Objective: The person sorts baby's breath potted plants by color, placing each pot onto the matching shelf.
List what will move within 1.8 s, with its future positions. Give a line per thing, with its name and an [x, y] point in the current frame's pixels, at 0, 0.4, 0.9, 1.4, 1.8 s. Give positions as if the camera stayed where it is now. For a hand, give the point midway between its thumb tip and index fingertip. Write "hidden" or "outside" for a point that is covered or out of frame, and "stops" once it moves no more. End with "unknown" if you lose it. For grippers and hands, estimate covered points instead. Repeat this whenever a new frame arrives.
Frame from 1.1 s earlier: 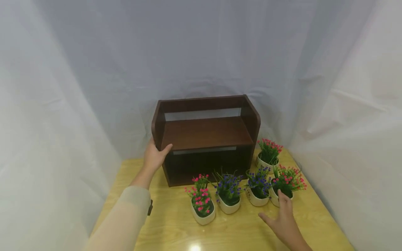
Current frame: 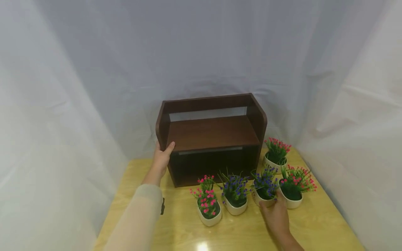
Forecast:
purple flowers in white pot: [265, 190] [262, 190] [262, 191] [263, 180] [259, 168]
right hand: [261, 194] [258, 192] [257, 192] [260, 183] [257, 173]

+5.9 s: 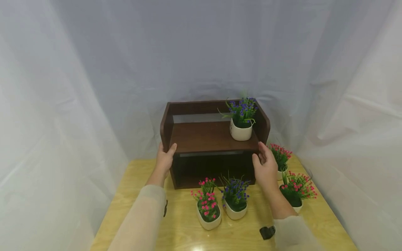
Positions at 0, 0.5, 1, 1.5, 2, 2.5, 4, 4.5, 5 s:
purple flowers in white pot: [236, 200] [236, 200] [236, 200] [236, 200] [233, 199] [232, 199] [237, 190] [235, 185] [229, 175]

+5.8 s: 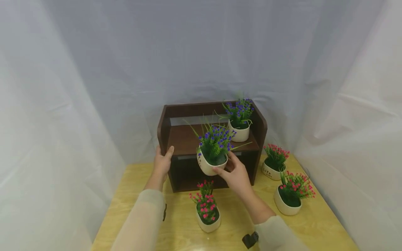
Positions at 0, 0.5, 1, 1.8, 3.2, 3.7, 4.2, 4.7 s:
purple flowers in white pot: [214, 151] [204, 145] [200, 135] [196, 128] stops
right hand: [213, 157] [205, 150] [200, 139] [196, 133] [198, 133] [195, 149] [202, 170] [216, 188]

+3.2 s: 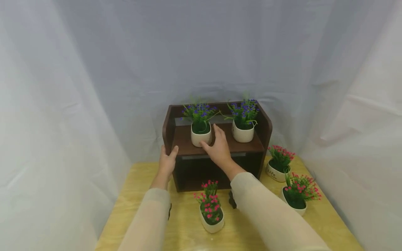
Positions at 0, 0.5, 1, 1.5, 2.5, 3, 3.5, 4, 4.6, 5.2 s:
pink flowers in white pot: [211, 210] [211, 210] [211, 210] [211, 210] [210, 209] [209, 209] [210, 209] [209, 209] [208, 208] [207, 191]
right hand: [202, 133] [200, 149] [207, 170] [220, 188] [207, 211] [208, 211] [208, 212] [207, 212] [206, 212] [203, 195]

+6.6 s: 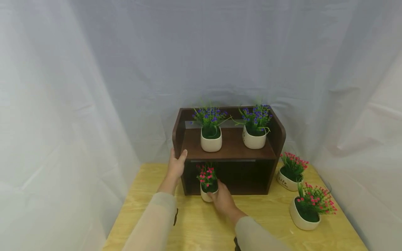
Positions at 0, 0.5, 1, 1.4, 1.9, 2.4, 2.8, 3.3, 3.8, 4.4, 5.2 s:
pink flowers in white pot: [209, 183] [207, 180] [207, 176] stops
right hand: [207, 183] [203, 180] [203, 178] [203, 176] [203, 177] [209, 183] [214, 199] [241, 220] [276, 234] [306, 222] [297, 210]

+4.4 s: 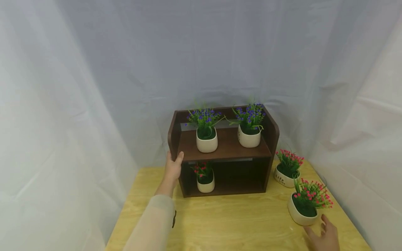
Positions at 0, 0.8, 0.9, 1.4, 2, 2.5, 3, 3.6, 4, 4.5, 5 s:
pink flowers in white pot: [307, 203] [306, 202] [306, 202] [304, 202] [287, 200] [268, 200] [253, 198] [238, 188] [234, 183] [232, 180] [230, 178]
right hand: [305, 218] [295, 206] [296, 206] [296, 206] [280, 204] [263, 206] [248, 204] [233, 195] [229, 189] [227, 184] [225, 181]

